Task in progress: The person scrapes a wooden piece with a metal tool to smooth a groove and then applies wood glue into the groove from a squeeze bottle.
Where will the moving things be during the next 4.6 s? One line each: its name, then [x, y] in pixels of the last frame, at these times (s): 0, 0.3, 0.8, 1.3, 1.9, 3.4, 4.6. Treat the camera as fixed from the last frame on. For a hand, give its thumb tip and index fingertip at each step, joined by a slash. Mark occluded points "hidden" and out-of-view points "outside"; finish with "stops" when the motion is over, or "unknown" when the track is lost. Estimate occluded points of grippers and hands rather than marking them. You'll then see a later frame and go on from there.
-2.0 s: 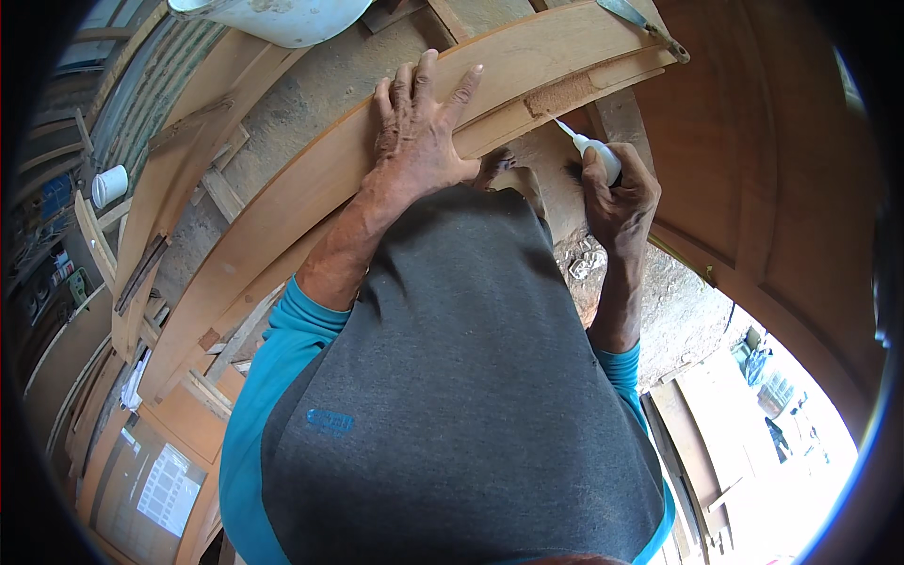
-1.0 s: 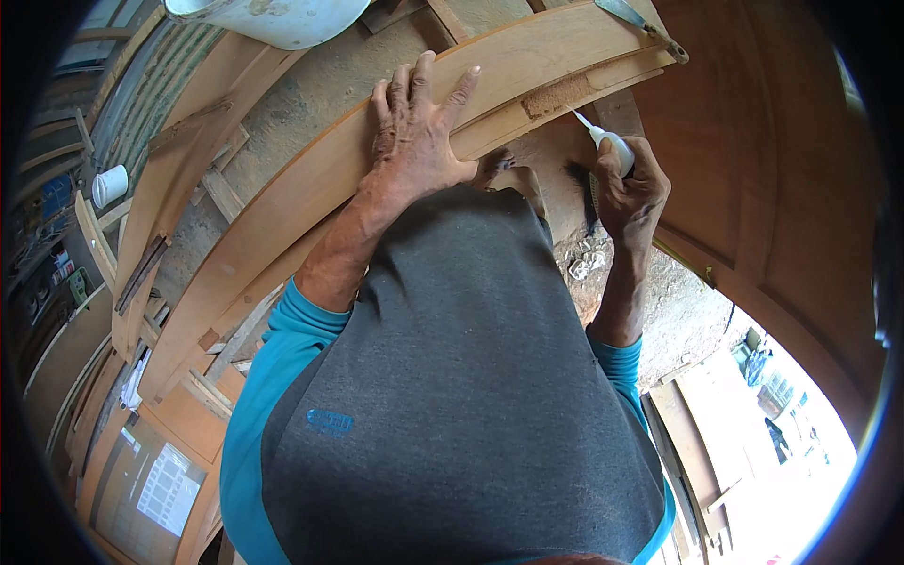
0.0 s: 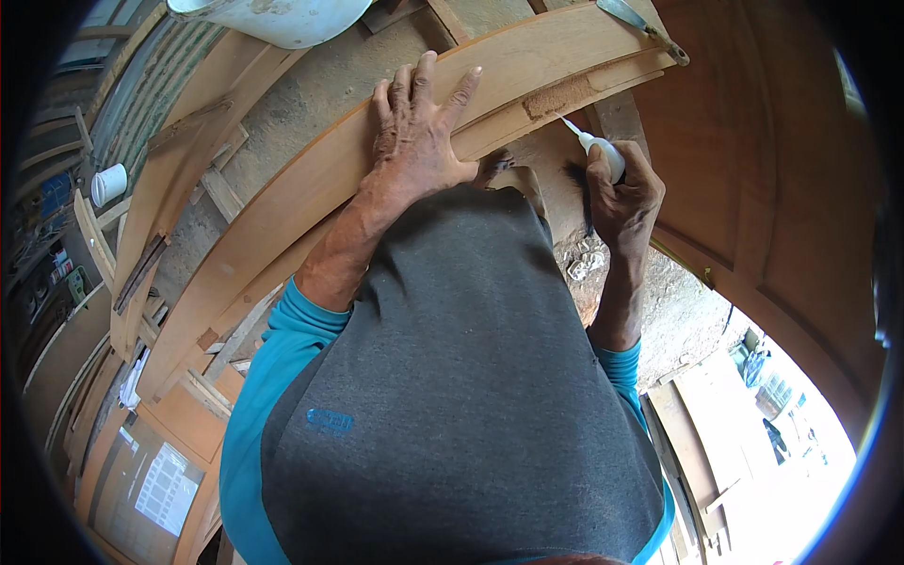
small white glue squeeze bottle: [605, 157] [610, 154] [626, 145] [638, 139] [640, 138] [626, 143] [624, 143]
right hand: [592, 146]/[600, 152] [597, 143]/[605, 150] [615, 135]/[619, 140] [629, 127]/[632, 135] [632, 128]/[635, 135] [615, 134]/[620, 139] [614, 131]/[618, 137]

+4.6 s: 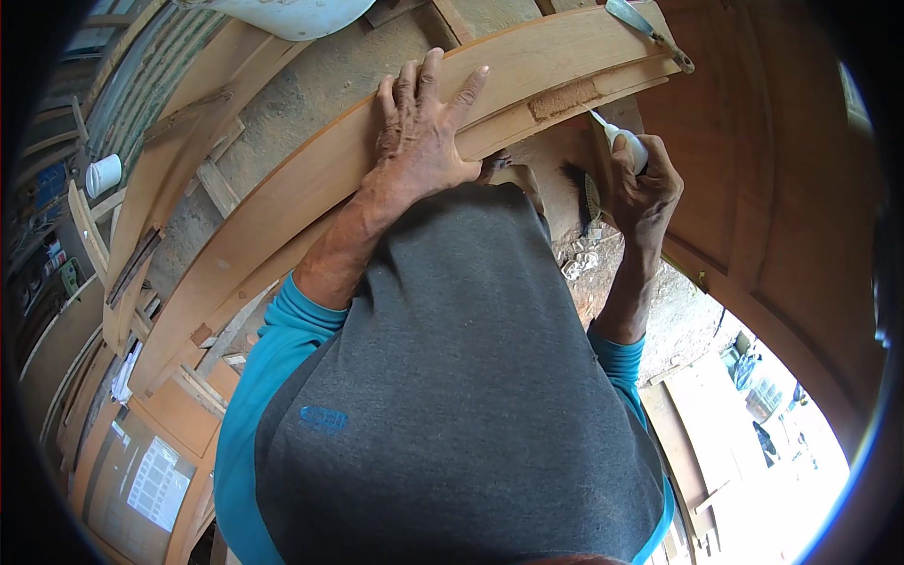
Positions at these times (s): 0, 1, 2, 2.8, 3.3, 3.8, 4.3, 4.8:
small white glue squeeze bottle: [627, 148] [602, 160] [616, 156] [651, 168] [646, 175] [611, 165] [614, 162] [621, 159]
right hand: [619, 136]/[621, 141] [586, 151]/[599, 156] [603, 146]/[611, 153] [652, 159]/[645, 163] [649, 171]/[640, 168] [603, 159]/[607, 154] [605, 156]/[609, 150] [613, 152]/[615, 147]

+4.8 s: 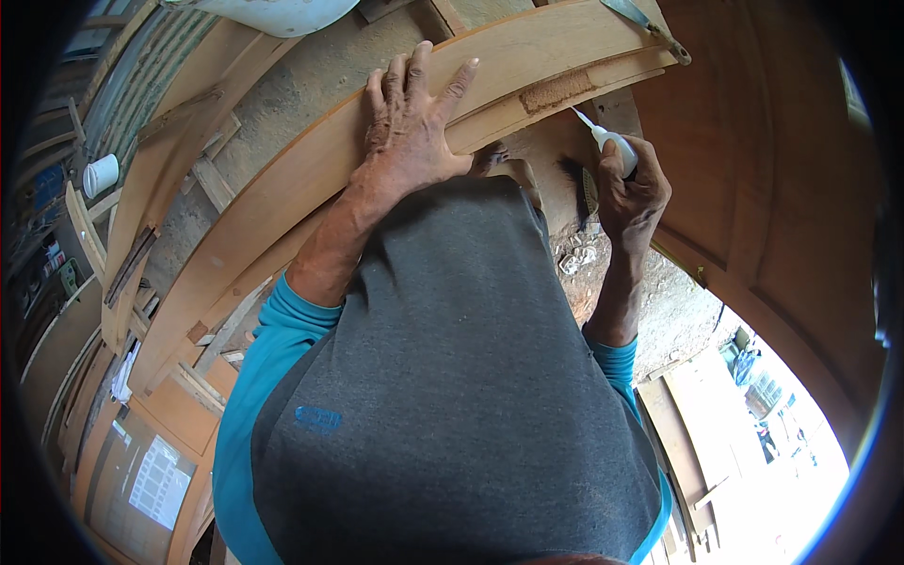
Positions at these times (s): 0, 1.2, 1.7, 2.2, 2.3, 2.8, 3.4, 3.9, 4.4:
small white glue squeeze bottle: [616, 151] [634, 136] [652, 120] [637, 86] [637, 85] [636, 86] [635, 85] [633, 84] [598, 101]
long thin wooden strip: [475, 147] [475, 147] [475, 147] [478, 132] [479, 132] [480, 131] [477, 132] [459, 125] [435, 120]
right hand: [608, 143]/[610, 139] [627, 127]/[630, 127] [649, 127]/[648, 109] [608, 74]/[613, 79] [609, 71]/[612, 77] [609, 71]/[613, 77] [608, 71]/[612, 78] [606, 70]/[605, 73] [573, 99]/[583, 93]

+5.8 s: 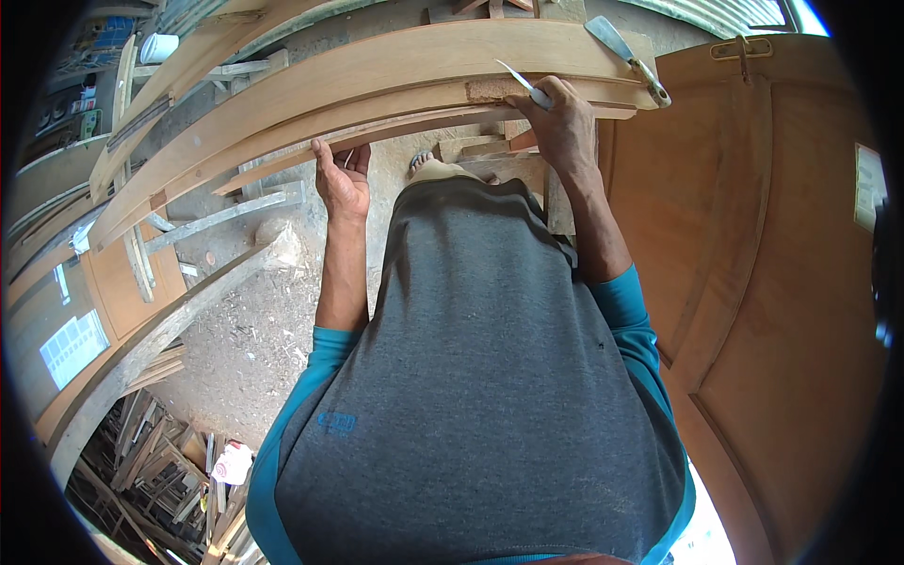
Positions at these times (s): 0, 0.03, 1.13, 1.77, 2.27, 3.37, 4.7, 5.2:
small white glue squeeze bottle: [542, 97] [542, 98] [582, 124] [515, 188] [503, 202] [530, 173] [527, 159] [512, 190]
long thin wooden strip: [424, 123] [424, 123] [428, 133] [400, 139] [407, 177] [445, 158] [455, 138] [445, 160]
left hand: [310, 140]/[327, 131] [311, 141]/[328, 132] [305, 161]/[329, 148] [291, 166]/[315, 140] [342, 194]/[359, 166] [393, 234]/[403, 189] [408, 154]/[445, 117] [364, 158]/[386, 151]
right hand: [510, 99]/[531, 97] [510, 100]/[531, 97] [552, 110]/[564, 115] [485, 172]/[491, 175] [497, 169]/[502, 182] [523, 145]/[518, 146] [535, 128]/[532, 135] [536, 171]/[536, 161]

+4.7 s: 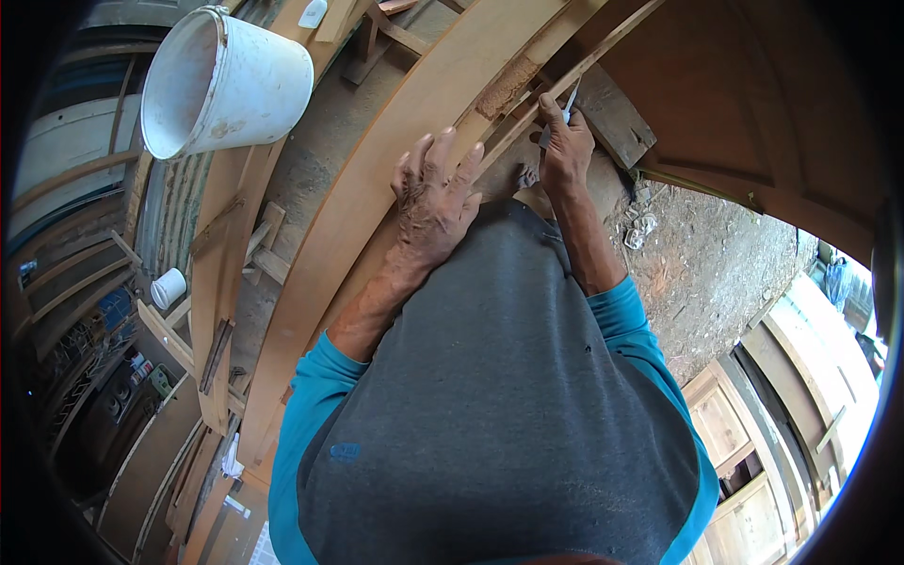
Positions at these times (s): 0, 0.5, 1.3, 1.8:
small white glue squeeze bottle: [559, 124] [573, 158] [584, 176] [571, 168]
long thin wooden strip: [492, 155] [503, 180] [512, 148] [518, 145]
left hand: [473, 200]/[478, 148] [445, 233]/[460, 214] [475, 210]/[465, 172] [581, 158]/[581, 151]
right hand: [544, 96]/[543, 102] [577, 128]/[567, 120] [578, 157]/[560, 159] [570, 182]/[560, 170]

